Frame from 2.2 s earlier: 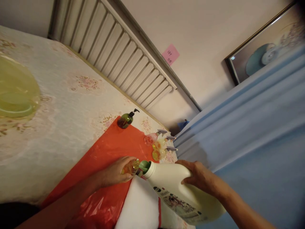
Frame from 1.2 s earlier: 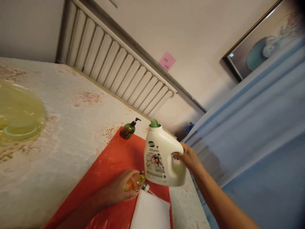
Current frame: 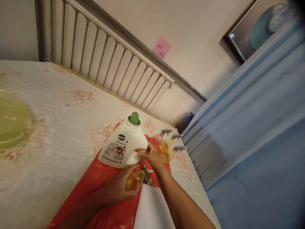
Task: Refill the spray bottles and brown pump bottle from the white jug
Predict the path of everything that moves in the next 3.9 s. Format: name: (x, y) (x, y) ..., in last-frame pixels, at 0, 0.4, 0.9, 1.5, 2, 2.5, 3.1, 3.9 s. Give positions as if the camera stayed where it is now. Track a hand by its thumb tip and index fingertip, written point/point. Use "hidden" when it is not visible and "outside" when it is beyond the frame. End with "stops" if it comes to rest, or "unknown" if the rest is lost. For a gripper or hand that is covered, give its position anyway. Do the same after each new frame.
grey trigger spray head with tube: (147, 176) (146, 174) (153, 172) (178, 148) (176, 145) (148, 166) (146, 169) (145, 167)
right hand: (139, 153)/(141, 143) (150, 181)/(149, 180) (156, 178)/(153, 174) (178, 155)/(176, 152) (174, 154)/(174, 146) (144, 174)/(146, 162) (140, 178)/(143, 171) (141, 178)/(141, 167)

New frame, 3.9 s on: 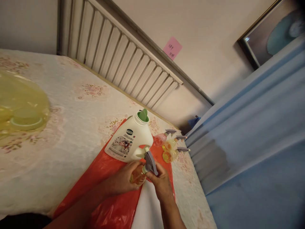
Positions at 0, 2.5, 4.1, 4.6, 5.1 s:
grey trigger spray head with tube: (150, 162) (153, 165) (155, 164) (154, 165) (159, 165)
right hand: (146, 172)/(146, 162) (145, 172)/(145, 164) (145, 171)/(145, 166) (139, 181)/(141, 170) (142, 181)/(144, 169)

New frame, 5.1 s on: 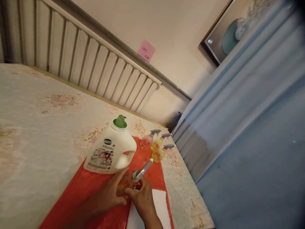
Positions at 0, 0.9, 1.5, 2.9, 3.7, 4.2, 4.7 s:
yellow translucent spray bottle: (126, 184) (150, 155) (149, 151) (146, 154) stops
grey trigger spray head with tube: (143, 170) (163, 148) (159, 140) stops
black pump head with tube: hidden hidden hidden (122, 118) (118, 121) (127, 125) (137, 129)
left hand: (123, 199)/(131, 166) (123, 195)/(128, 173) (122, 196)/(127, 176) unknown
right hand: (128, 191)/(129, 177) (151, 154)/(155, 151) (150, 147)/(153, 146) (150, 150)/(149, 150) (118, 124)/(116, 119) unknown

